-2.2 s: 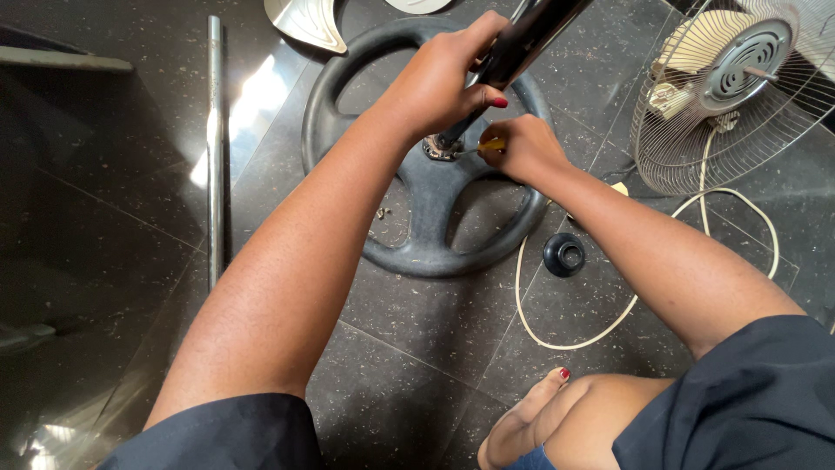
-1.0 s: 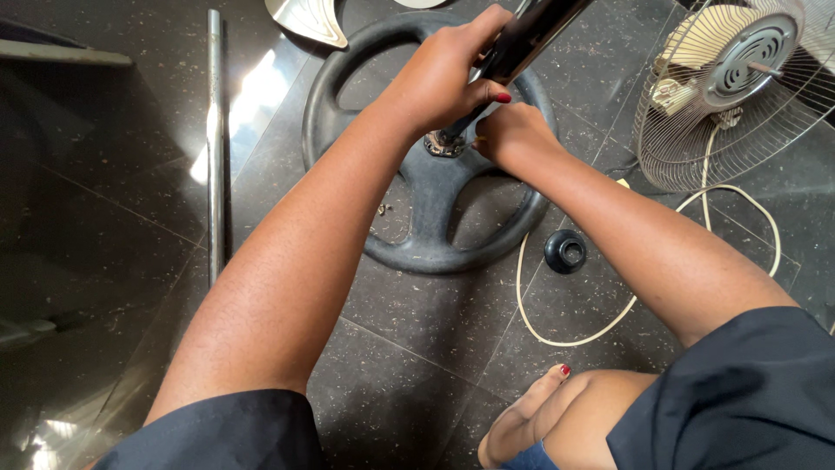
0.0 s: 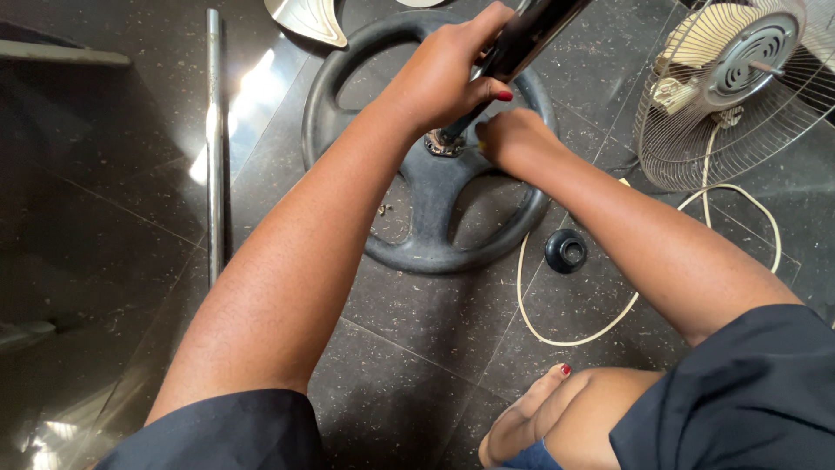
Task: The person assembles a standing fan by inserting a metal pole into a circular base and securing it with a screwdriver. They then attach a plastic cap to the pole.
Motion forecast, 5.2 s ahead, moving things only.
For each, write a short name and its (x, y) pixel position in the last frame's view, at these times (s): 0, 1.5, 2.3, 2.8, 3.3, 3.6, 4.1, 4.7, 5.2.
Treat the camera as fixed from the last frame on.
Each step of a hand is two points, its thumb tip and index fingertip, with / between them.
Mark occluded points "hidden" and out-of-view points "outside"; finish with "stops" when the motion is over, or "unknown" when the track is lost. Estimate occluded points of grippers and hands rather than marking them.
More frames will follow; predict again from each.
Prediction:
yellow-handled screwdriver: (478, 145) (478, 138) (477, 142) (477, 141) (479, 141) (478, 136) (482, 133) (494, 130) (494, 132)
black metal fan pole: (524, 42) (535, 19) (534, 23) (532, 25) (534, 20) outside outside outside outside
left hand: (507, 95)/(510, 28) (503, 94)/(506, 25) (507, 93)/(507, 25) (505, 93)/(506, 26) (505, 94)/(506, 24) (506, 91)/(508, 22) (507, 93)/(510, 17) (497, 98)/(505, 22) (489, 100)/(498, 34)
right hand: (487, 145)/(492, 144) (482, 139)/(488, 130) (487, 144)/(498, 144) (475, 134)/(495, 135) (485, 136)/(507, 143) (479, 126)/(491, 123) (493, 137)/(501, 139) (500, 134)/(511, 126) (495, 135)/(507, 112)

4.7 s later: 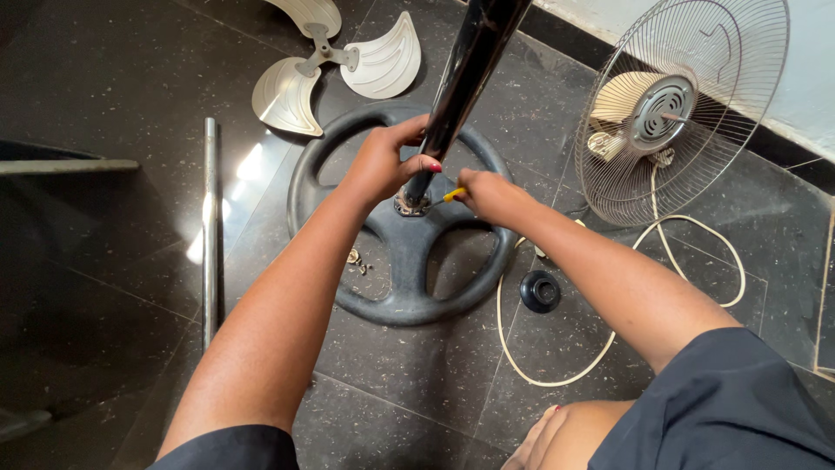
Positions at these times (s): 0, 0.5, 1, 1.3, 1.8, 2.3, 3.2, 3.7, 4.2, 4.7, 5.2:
yellow-handled screwdriver: (453, 195) (452, 196) (445, 200) (443, 201) (440, 201) (443, 199) (446, 200) (444, 201) (447, 208) stops
black metal fan pole: (467, 72) (467, 77) (460, 78) (456, 81) (465, 81) (466, 82) (472, 84) (481, 75) (493, 48) (489, 55) (485, 52)
left hand: (442, 170)/(439, 115) (437, 172)/(437, 123) (421, 185)/(416, 136) (425, 183)/(425, 142) (434, 173)/(434, 133) (435, 172)/(433, 131) (437, 174)/(435, 130) (437, 174)/(435, 130) (438, 178)/(434, 139) stops
right hand: (458, 197)/(467, 189) (453, 198)/(460, 178) (444, 197)/(464, 193) (455, 199)/(451, 187) (436, 193)/(453, 194) (447, 199)/(461, 192) (451, 191)/(469, 197) (444, 200)/(461, 201) (453, 204)/(453, 202) (450, 206)/(453, 194) (449, 219)/(464, 219)

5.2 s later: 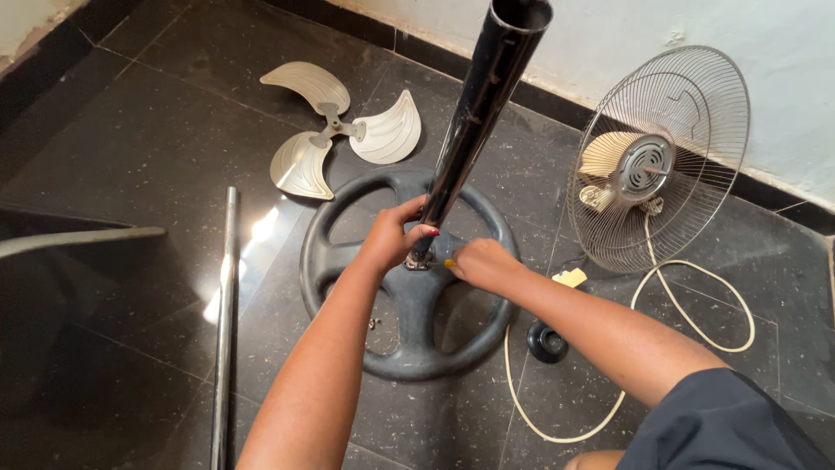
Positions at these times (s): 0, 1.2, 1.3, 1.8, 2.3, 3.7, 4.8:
yellow-handled screwdriver: (449, 262) (440, 257) (441, 258) (436, 261) (439, 257) (454, 245) (389, 290)
black metal fan pole: (475, 120) (485, 133) (486, 133) (468, 137) (473, 136) (453, 158) (455, 160)
left hand: (437, 234)/(434, 196) (441, 235)/(436, 198) (441, 234)/(435, 197) (439, 235)/(434, 196) (440, 234)/(433, 197) (434, 232)/(426, 196) (351, 231)/(342, 219)
right hand: (450, 268)/(464, 267) (441, 259)/(451, 265) (441, 256)/(452, 262) (451, 261)/(453, 262) (446, 255)/(451, 258) (447, 250)/(458, 243) (389, 304)/(392, 301)

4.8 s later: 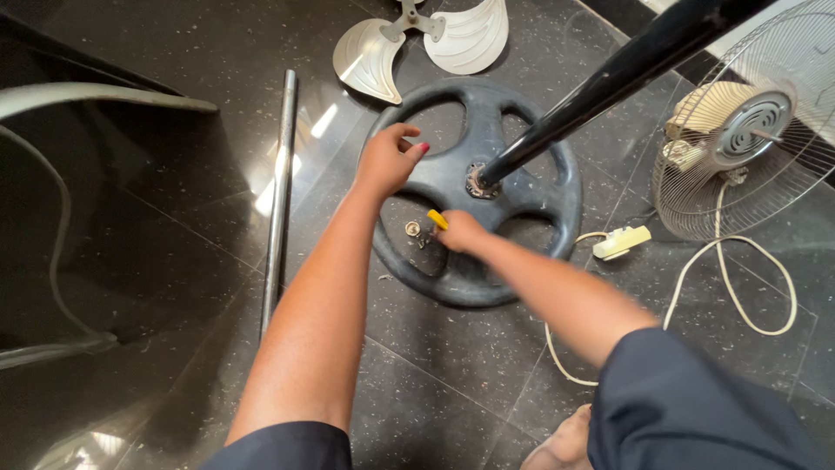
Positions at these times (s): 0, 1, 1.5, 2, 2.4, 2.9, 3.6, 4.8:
yellow-handled screwdriver: (438, 221) (433, 226) (567, 200) (548, 206) (534, 206) (533, 235) (520, 268) (511, 188)
black metal fan pole: (613, 81) (613, 81) (613, 81) (613, 81) (607, 54) (618, 65) (611, 81) (652, 63)
round dark grey fan base: (478, 193) (478, 193) (478, 193) (462, 198) (459, 196) (463, 195) (461, 208) (466, 215)
left hand: (424, 148)/(414, 133) (430, 157)/(421, 147) (513, 186)/(491, 128) (421, 276)/(373, 292) (408, 281)/(370, 279) (378, 250)/(342, 234) (361, 228)/(335, 209) (548, 171)/(546, 123)
right hand: (436, 235)/(439, 233) (435, 235)/(439, 231) (559, 210)/(561, 214) (546, 212)/(547, 190) (534, 214)/(531, 198) (526, 240)/(529, 229) (513, 272)/(518, 270) (500, 197)/(503, 192)

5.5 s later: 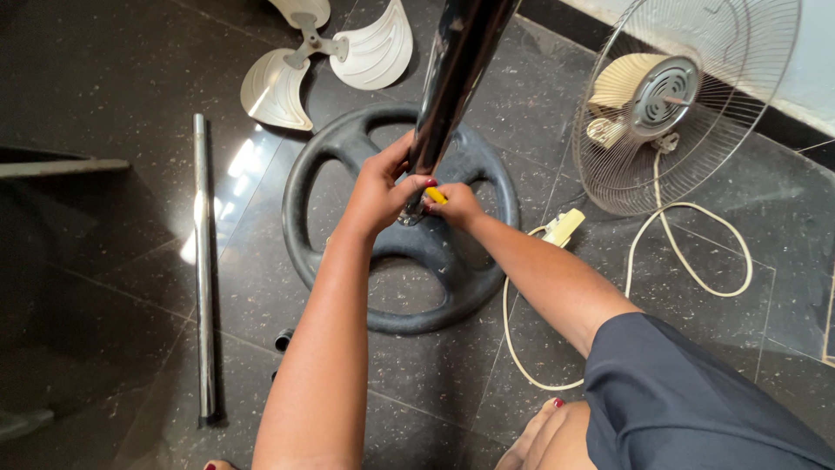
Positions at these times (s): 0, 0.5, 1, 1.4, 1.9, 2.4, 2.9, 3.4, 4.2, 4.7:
yellow-handled screwdriver: (436, 196) (442, 194) (437, 196) (437, 197) (437, 196) (442, 196) (468, 164) (453, 179) (455, 180) (447, 186)
right hand: (428, 208)/(427, 203) (432, 205)/(432, 200) (426, 206)/(427, 204) (426, 209)/(428, 206) (429, 209)/(429, 203) (431, 205)/(431, 200) (458, 172)/(461, 164) (440, 182)/(459, 172) (442, 183)/(462, 173) (435, 187)/(442, 167)

